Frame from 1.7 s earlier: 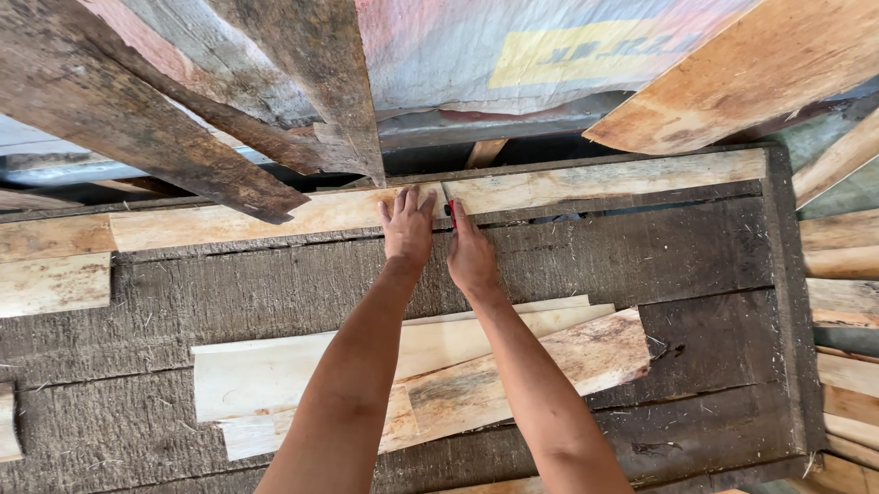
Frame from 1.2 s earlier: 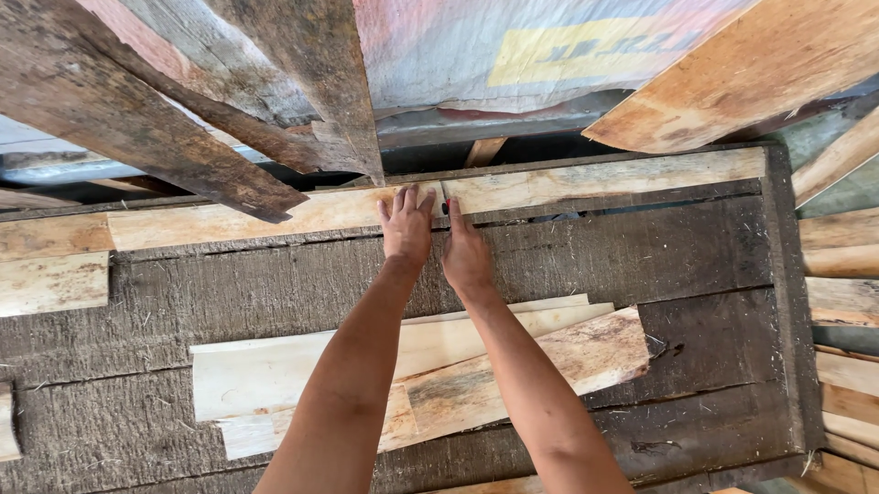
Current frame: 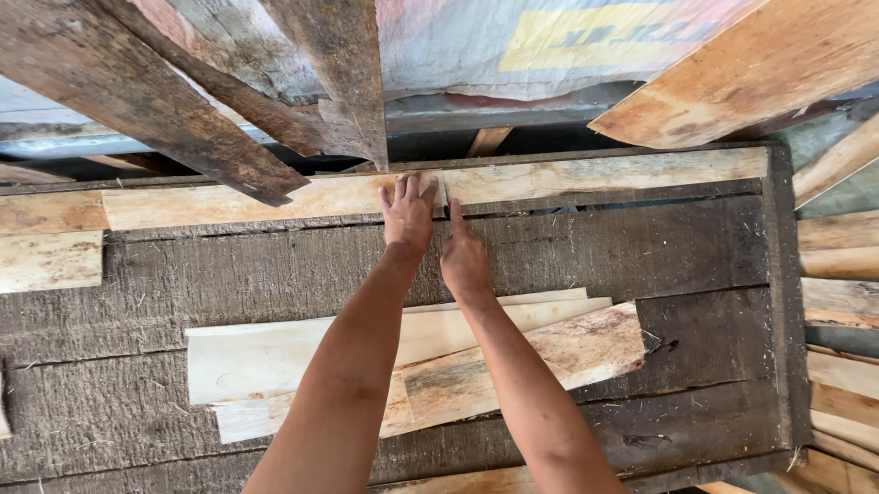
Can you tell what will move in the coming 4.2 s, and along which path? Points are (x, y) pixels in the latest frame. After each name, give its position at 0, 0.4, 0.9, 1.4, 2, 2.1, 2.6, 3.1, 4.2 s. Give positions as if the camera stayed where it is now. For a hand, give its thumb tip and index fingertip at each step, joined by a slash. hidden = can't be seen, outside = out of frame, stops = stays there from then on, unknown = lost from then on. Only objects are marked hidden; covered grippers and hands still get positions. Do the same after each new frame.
red utility knife: (448, 210) (450, 221) (470, 258) (496, 273) (445, 296) (441, 292) (434, 280) (435, 277) (427, 270)
pale veneer strip with orange spot: (275, 210) (279, 213) (285, 214) (278, 246) (258, 291) stops
pale cream veneer strip: (607, 173) (609, 172) (625, 178) (638, 208) (606, 249) (605, 248) (598, 251) (600, 251) (590, 250)
left hand: (431, 206)/(432, 178) (431, 207)/(433, 177) (436, 219)/(433, 177) (434, 257)/(435, 207) (413, 292)/(413, 258) (410, 298)/(416, 264) stops
right hand: (452, 241)/(458, 200) (449, 253)/(461, 210) (472, 283)/(481, 245) (496, 292)/(508, 260) (446, 319)/(453, 279) (445, 314)/(450, 274) (440, 303)/(444, 261) (438, 300)/(447, 261) (432, 290)/(437, 252)

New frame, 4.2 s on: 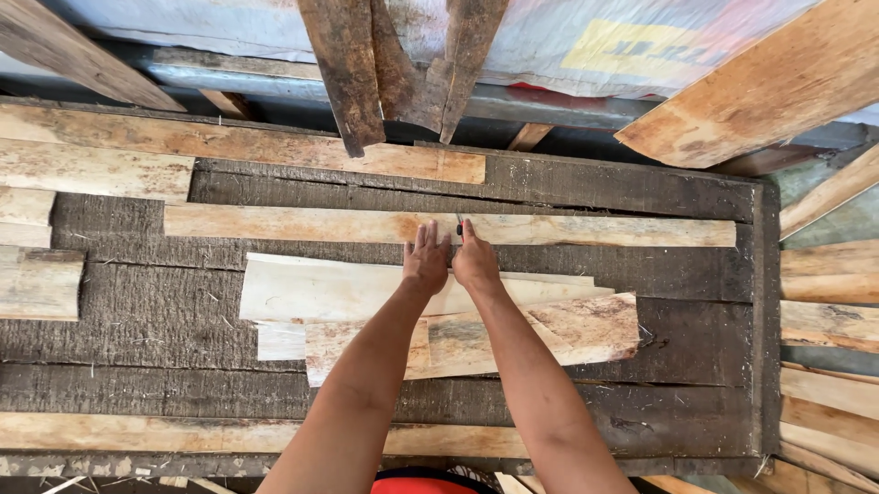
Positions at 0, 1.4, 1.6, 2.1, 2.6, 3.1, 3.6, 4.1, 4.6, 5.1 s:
red utility knife: (460, 231) (458, 252) (460, 258) (464, 229) (459, 227) (457, 234) (461, 259) (467, 228) (461, 227) (460, 254)
right hand: (462, 247)/(470, 217) (464, 275)/(468, 242) (466, 282)/(472, 252) (466, 245)/(474, 215) (460, 245)/(470, 216) (459, 254)/(467, 223) (463, 286)/(472, 254) (468, 246)/(476, 213) (461, 246)/(470, 213) (464, 278)/(470, 245)

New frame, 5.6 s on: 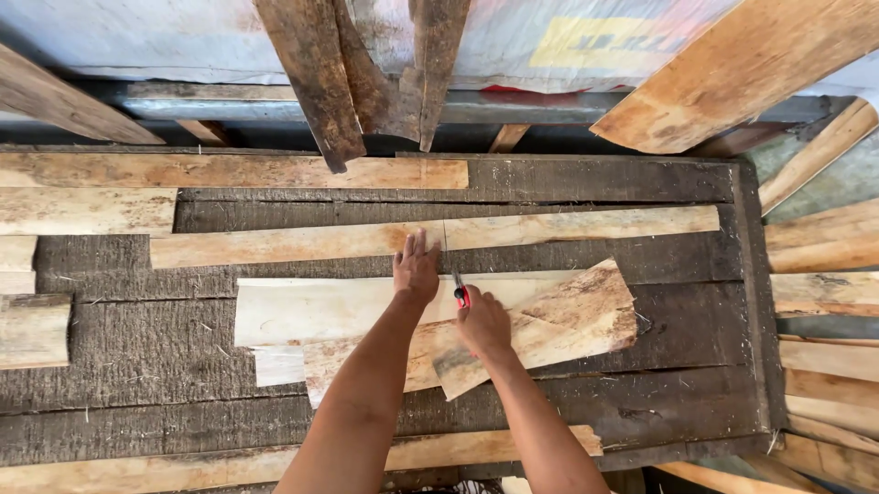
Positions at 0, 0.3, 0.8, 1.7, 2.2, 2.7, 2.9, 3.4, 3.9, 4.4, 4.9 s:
red utility knife: (461, 295) (457, 312) stops
pale cream veneer strip: (582, 224) (587, 223) (584, 219) (593, 164) stops
left hand: (430, 264)/(437, 240) (429, 263)/(436, 240) (440, 245)/(436, 226) (463, 201)/(452, 180) (467, 200)/(454, 179) (468, 203)/(452, 181) (469, 204)/(452, 180) (472, 196)/(454, 180) (463, 194)/(456, 184) (467, 199)/(457, 186) (478, 213)/(470, 186)
right hand: (464, 307)/(467, 288) (489, 256)/(489, 228) (495, 249)/(494, 212) (506, 197)/(508, 157) (510, 193)/(508, 166) (521, 189)/(567, 176) (520, 191)/(564, 177) (533, 192)/(571, 178) (539, 195)/(573, 183) (533, 196)/(564, 183) (530, 193)/(554, 178)

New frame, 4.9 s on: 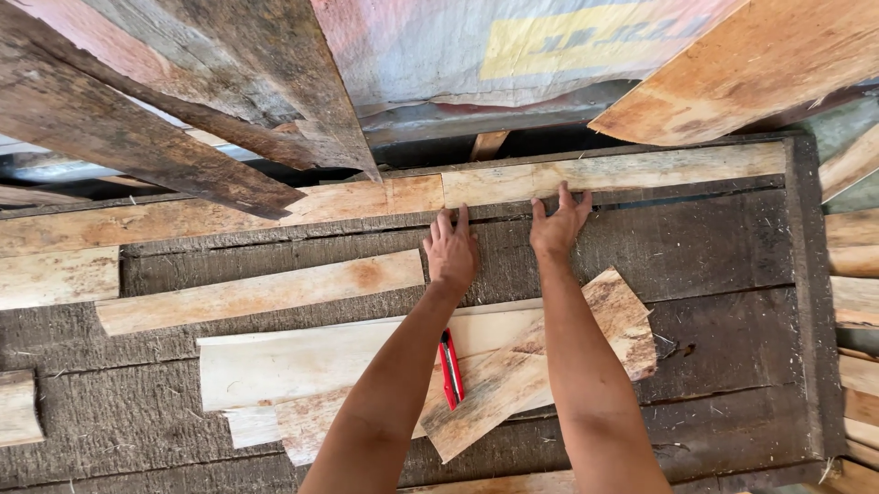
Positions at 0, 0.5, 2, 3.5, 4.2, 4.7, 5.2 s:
red utility knife: (449, 365) (449, 365) (389, 341) outside outside outside outside
pale veneer strip with orange spot: (261, 292) (261, 292) (230, 305) (320, 462) (367, 431) (367, 431) (375, 434)
pale cream veneer strip: (615, 173) (617, 169) (596, 216) stops
left hand: (471, 235)/(459, 203) (472, 241)/(461, 202) (314, 329)/(307, 307) (395, 492)/(381, 445) outside outside outside/(425, 486)
right hand: (535, 201)/(563, 181) (532, 203)/(566, 176) (384, 344)/(399, 333) outside/(441, 457) outside/(600, 487) outside outside

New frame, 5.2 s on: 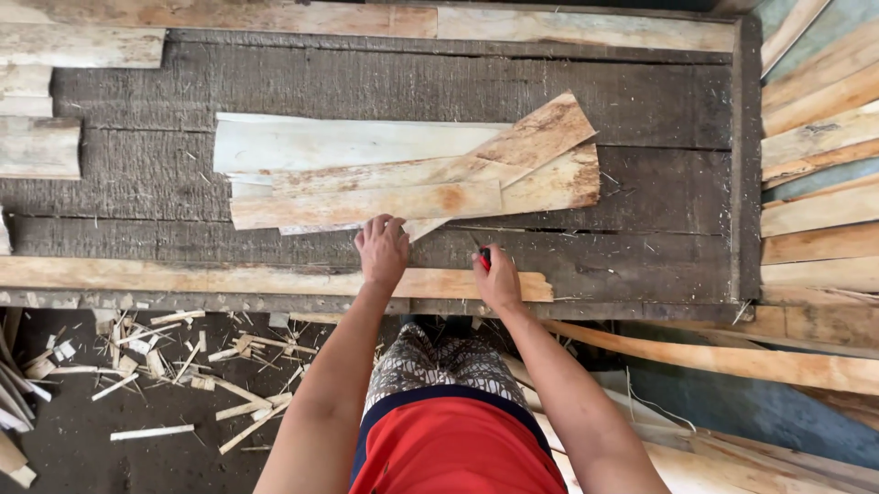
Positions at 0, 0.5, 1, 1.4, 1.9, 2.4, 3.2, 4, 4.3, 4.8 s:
red utility knife: (483, 257) (420, 237) (429, 228) (474, 250) (543, 259) (573, 262) (614, 265) (566, 276) stops
pale veneer strip with orange spot: (367, 206) (366, 213) (387, 228) (446, 264) (514, 273) (562, 276) (605, 278) (616, 281) (619, 279) (625, 281)
left hand: (406, 239)/(402, 224) (370, 232)/(365, 191) (393, 243)/(387, 200) (461, 279)/(463, 237) (501, 276)/(504, 248) (523, 265)/(527, 257) (543, 275)/(546, 262) (523, 288)/(516, 260) (517, 287)/(502, 260) (504, 288)/(487, 249)
right hand: (473, 257)/(483, 254) (413, 235)/(421, 231) (423, 229)/(429, 205) (473, 252)/(479, 228) (535, 259)/(546, 255) (567, 262)/(577, 258) (606, 264)/(618, 259) (558, 276)/(567, 263) stops

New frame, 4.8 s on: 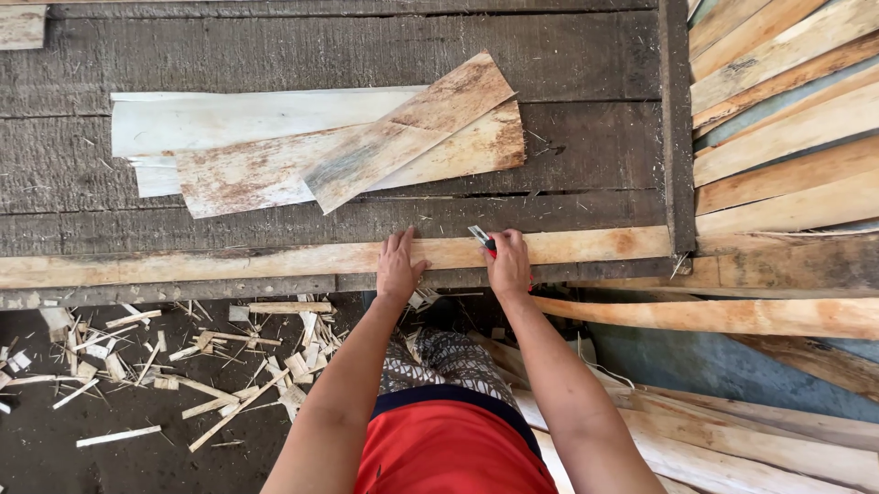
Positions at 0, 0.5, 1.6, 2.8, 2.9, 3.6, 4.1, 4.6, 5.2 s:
red utility knife: (489, 246) (489, 245) (437, 263) (401, 260) stops
pale veneer strip with orange spot: (547, 247) (549, 247) (520, 250) stops
left hand: (428, 263)/(408, 225) (424, 262)/(410, 236) (382, 275)/(394, 258) stops
right hand: (480, 249)/(489, 233) (480, 249)/(490, 233) (426, 257)/(435, 255) (404, 277)/(413, 241) (405, 278)/(413, 240) (404, 282)/(413, 243) stops

